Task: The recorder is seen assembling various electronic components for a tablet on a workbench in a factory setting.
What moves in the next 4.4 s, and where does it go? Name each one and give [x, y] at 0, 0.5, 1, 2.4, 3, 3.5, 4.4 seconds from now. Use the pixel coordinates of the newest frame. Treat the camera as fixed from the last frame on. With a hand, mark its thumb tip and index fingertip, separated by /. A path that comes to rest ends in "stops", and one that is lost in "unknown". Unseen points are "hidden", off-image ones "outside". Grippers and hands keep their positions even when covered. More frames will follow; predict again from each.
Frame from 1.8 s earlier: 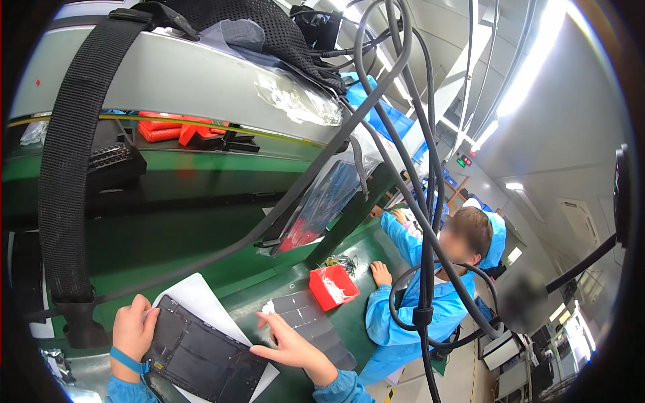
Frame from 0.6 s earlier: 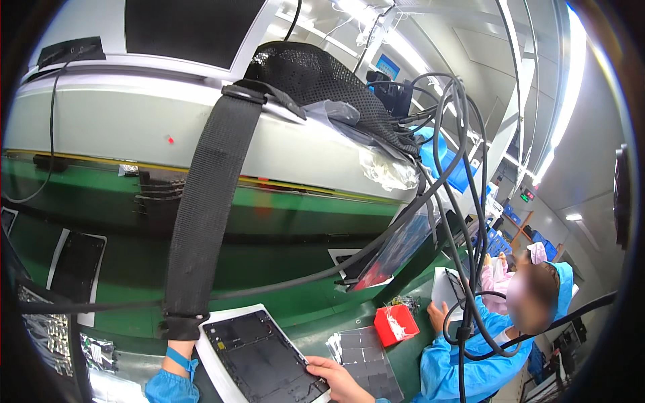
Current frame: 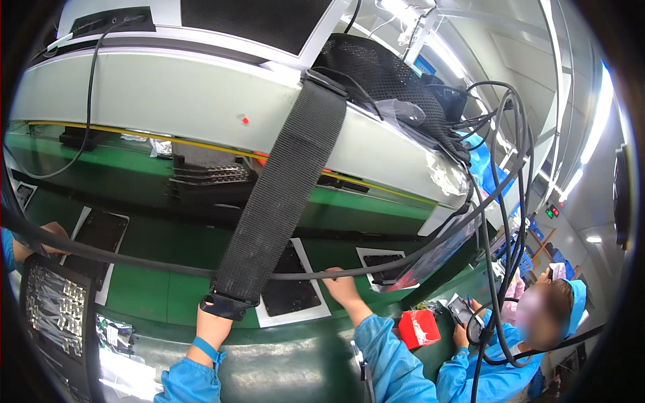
black tablet housing on white sheet: [384, 268] [382, 270] [384, 265] [292, 380] [310, 399] stops
left hand: [233, 298]/[230, 305] [234, 302]/[230, 306] [231, 305]/[228, 310] [244, 359]/[256, 345] [328, 362]/[327, 356] [386, 396]/[397, 374] [390, 392]/[394, 375]
right hand: [324, 276]/[325, 276] [366, 284]/[373, 281] [364, 276]/[372, 273] [378, 397]/[380, 395] outside outside outside

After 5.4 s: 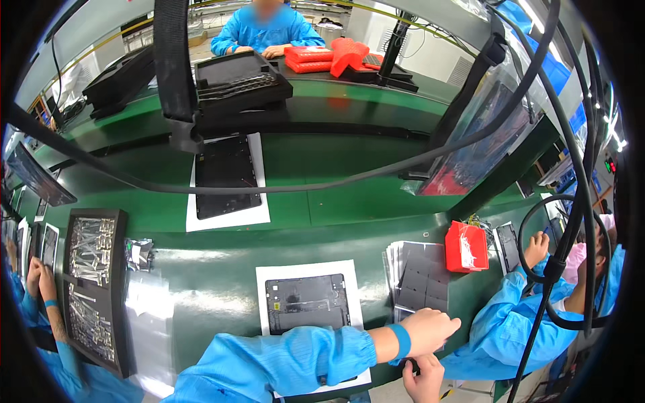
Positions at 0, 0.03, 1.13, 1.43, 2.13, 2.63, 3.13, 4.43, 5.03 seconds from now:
small black-handled pressing tool with pale pad: hidden hidden hidden hidden hidden hidden hidden [382, 333] [307, 300]
left hand: [439, 339]/[441, 330] [441, 342]/[441, 333] [323, 288]/[317, 281] [327, 294]/[320, 290] [326, 297]/[320, 293] [325, 298]/[318, 294] [324, 300]/[322, 296] [324, 306]/[332, 270] [303, 265]/[315, 247]
right hand: [413, 362]/[414, 351] [414, 362]/[414, 352] [349, 331]/[336, 311] [350, 336]/[336, 317] [349, 339]/[335, 319] [347, 339]/[335, 319] [343, 337]/[337, 310] [387, 325]/[386, 321] [303, 305]/[311, 304]

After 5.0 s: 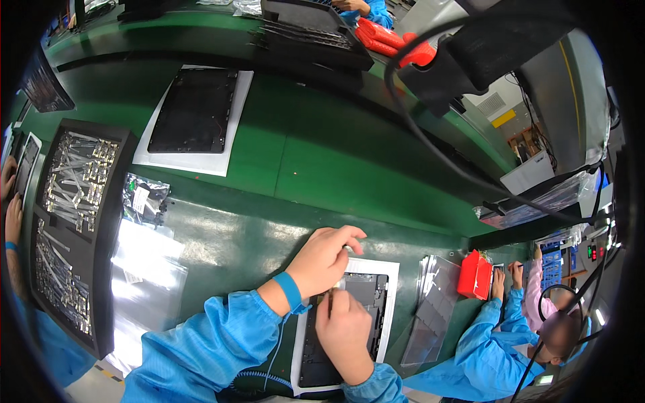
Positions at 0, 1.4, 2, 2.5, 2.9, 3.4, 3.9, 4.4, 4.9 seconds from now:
black tablet housing on white sheet: [343, 327] [357, 295] [353, 141] stops
small black-handled pressing tool with pale pad: [336, 293] hidden hidden [463, 288] [562, 315] [527, 281] [496, 256] [471, 238] hidden
looped black cables: [597, 222] [597, 222] [597, 222] [597, 222] [597, 222] hidden hidden [613, 182] [613, 182]
left hand: [342, 255]/[360, 239] [351, 234]/[335, 225] [315, 211]/[314, 208] [311, 217]/[308, 220] [313, 220]/[310, 222] [315, 220]/[312, 222] [317, 223]/[313, 225] [315, 218]/[313, 219] [317, 219]/[316, 217]
right hand: [329, 297]/[339, 298] [401, 310]/[398, 304] [397, 198]/[398, 195] [466, 291]/[474, 222] unknown

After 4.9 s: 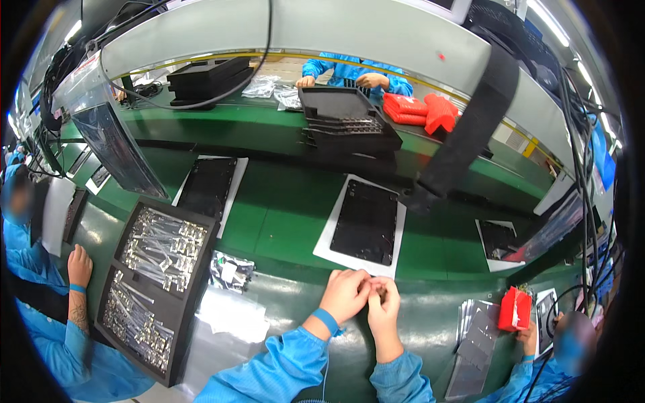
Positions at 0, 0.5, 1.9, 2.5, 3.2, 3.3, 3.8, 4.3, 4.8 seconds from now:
black tablet housing on white sheet: [498, 240] [498, 240] [483, 236] [406, 287] [378, 363] [392, 351] [399, 360] [392, 360] [392, 360]
left hand: [367, 284]/[366, 283] [358, 282]/[355, 281] [364, 291]/[364, 289] [379, 293]/[386, 287] [359, 333]/[370, 330] [376, 310]/[379, 307] [400, 316]/[403, 314] [428, 324]/[431, 316] [451, 361]/[465, 336]
right hand: [370, 289]/[369, 284] [357, 284]/[357, 277] [464, 252]/[470, 247] [390, 337]/[396, 330] [396, 373]/[407, 365] [401, 368]/[414, 361] [409, 382]/[407, 371] [470, 357]/[470, 347] [480, 338]/[472, 323]

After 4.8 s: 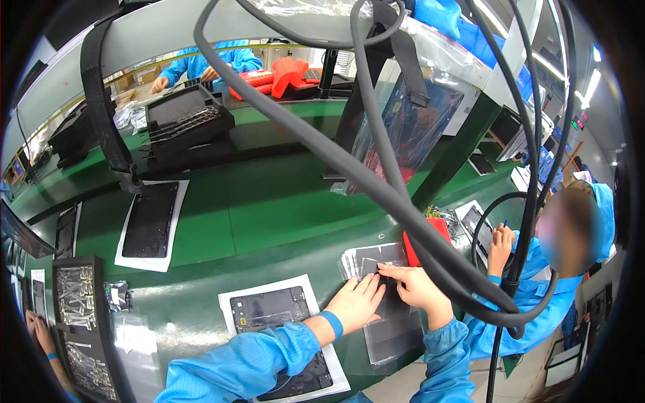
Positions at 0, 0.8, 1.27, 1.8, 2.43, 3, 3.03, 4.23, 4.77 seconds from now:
small black adhesive patch: hidden [338, 336] [283, 370] [275, 302] [288, 308] [287, 308] stops
left hand: [377, 316]/[381, 285] [351, 344]/[340, 335] [279, 369]/[271, 357] [274, 300]/[264, 298] [287, 311]/[277, 306] [286, 311]/[277, 306] [286, 311]/[277, 306] [286, 315]/[295, 307] [284, 313]/[289, 283]
right hand: [401, 283]/[382, 270] [382, 316]/[376, 305] [297, 377]/[301, 377] [319, 335]/[301, 315] [321, 343]/[299, 327] [321, 342]/[299, 326] [321, 341]/[299, 326] [317, 334]/[298, 310] [323, 304]/[311, 284]

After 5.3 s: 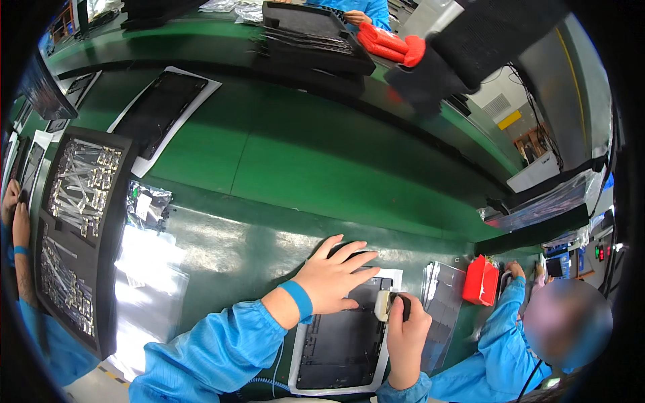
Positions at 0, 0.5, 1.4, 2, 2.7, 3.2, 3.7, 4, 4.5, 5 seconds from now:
black tablet housing on white sheet: [343, 332] [343, 332] [349, 280] [353, 237] [336, 162] [320, 142] stops
black tablet housing on white sheet: hidden hidden hidden [473, 201] hidden hidden [460, 201] [400, 226] [389, 258] [437, 373]
small black-handled pressing tool with pale pad: [390, 306] [343, 297] hidden hidden hidden hidden hidden hidden hidden hidden
left hand: [353, 304]/[378, 269] [327, 252]/[350, 238] [364, 268]/[360, 259] [303, 184]/[296, 168] [324, 200]/[319, 196] [311, 201]/[312, 199] [323, 210]/[322, 209] [369, 248]/[367, 252] [313, 230]/[326, 208] [344, 306]/[377, 280]
right hand: [394, 301]/[397, 296] [345, 293]/[351, 295] [415, 306]/[413, 301] [403, 254]/[405, 242] unknown

